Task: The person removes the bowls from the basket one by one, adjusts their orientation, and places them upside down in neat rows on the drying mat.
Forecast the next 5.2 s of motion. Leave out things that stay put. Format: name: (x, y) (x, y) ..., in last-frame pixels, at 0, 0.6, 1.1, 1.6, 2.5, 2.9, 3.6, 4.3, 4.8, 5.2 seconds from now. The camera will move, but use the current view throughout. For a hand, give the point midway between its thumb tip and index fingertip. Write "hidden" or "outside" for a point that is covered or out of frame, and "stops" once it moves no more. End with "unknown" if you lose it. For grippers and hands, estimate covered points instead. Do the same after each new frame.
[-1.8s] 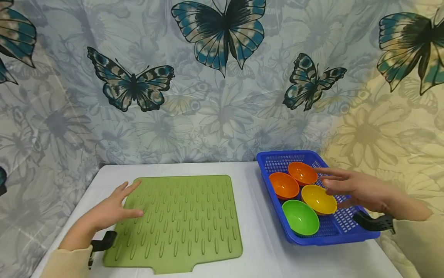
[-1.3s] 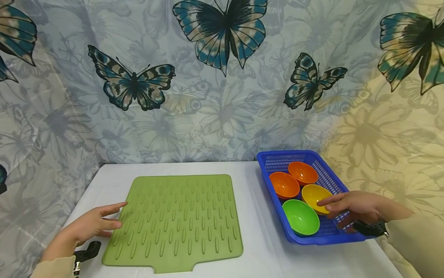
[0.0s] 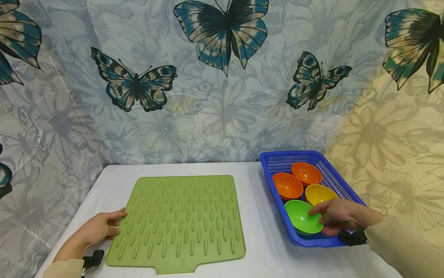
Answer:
green plastic bowl: (304, 218) (309, 214) (299, 197) (269, 193) (224, 198) (216, 201) (209, 196) (210, 197) (212, 200) (215, 206)
right hand: (323, 221) (326, 215) (316, 196) (286, 192) (244, 194) (236, 198) (235, 188) (243, 180) (234, 191) (234, 195)

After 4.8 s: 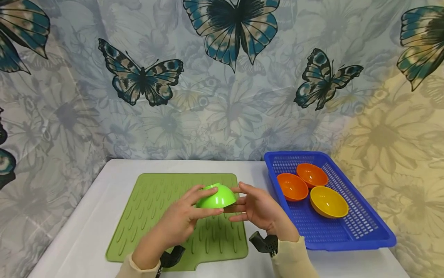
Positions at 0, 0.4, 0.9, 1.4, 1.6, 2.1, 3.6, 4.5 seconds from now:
green plastic bowl: (216, 198) (219, 203) (219, 210) (223, 211) (225, 210) (224, 206) (182, 190) (151, 182)
left hand: (214, 214) (212, 222) (214, 228) (220, 229) (229, 220) (224, 207) (186, 188) (157, 179)
right hand: (238, 190) (238, 194) (233, 197) (239, 200) (242, 199) (237, 195) (192, 185) (163, 177)

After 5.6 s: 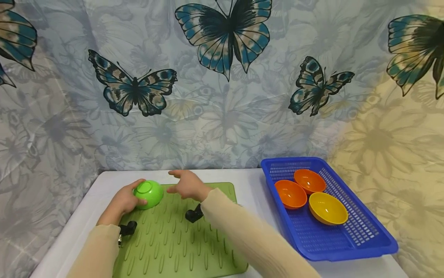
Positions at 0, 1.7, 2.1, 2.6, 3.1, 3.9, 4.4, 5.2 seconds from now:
yellow plastic bowl: (328, 209) (328, 209) (324, 218) (323, 217) (330, 216) (312, 205) (287, 209) (242, 224)

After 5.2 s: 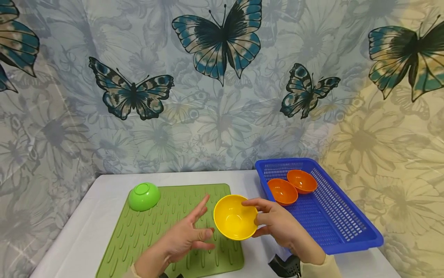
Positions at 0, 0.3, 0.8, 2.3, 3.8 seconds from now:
yellow plastic bowl: (235, 217) (229, 219) (224, 221) (227, 238) (224, 228)
left hand: (216, 211) (219, 217) (216, 217) (235, 263) (228, 233)
right hand: (254, 214) (247, 215) (241, 219) (245, 213) (235, 217)

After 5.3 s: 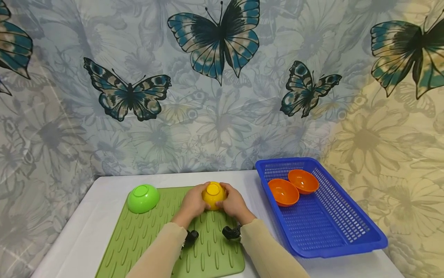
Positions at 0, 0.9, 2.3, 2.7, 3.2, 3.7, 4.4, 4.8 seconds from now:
orange plastic bowl: (284, 192) (284, 192) (284, 192) (284, 192) (284, 193) (297, 203) stops
right hand: (223, 194) (224, 194) (304, 167) (305, 185) (302, 197) (314, 202) (308, 203) (312, 204)

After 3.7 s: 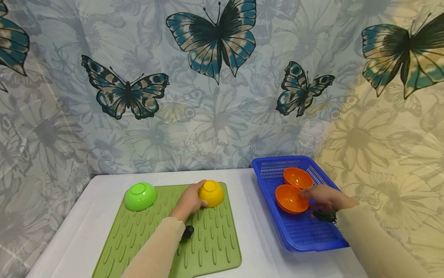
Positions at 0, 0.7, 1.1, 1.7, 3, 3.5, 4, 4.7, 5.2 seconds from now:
orange plastic bowl: (292, 199) (290, 202) (292, 203) (295, 193) (249, 214) (245, 217) (237, 215) (239, 219) (243, 234)
right hand: (308, 199) (302, 200) (307, 201) (309, 191) (266, 208) (266, 204) (279, 189) (275, 188) (267, 199)

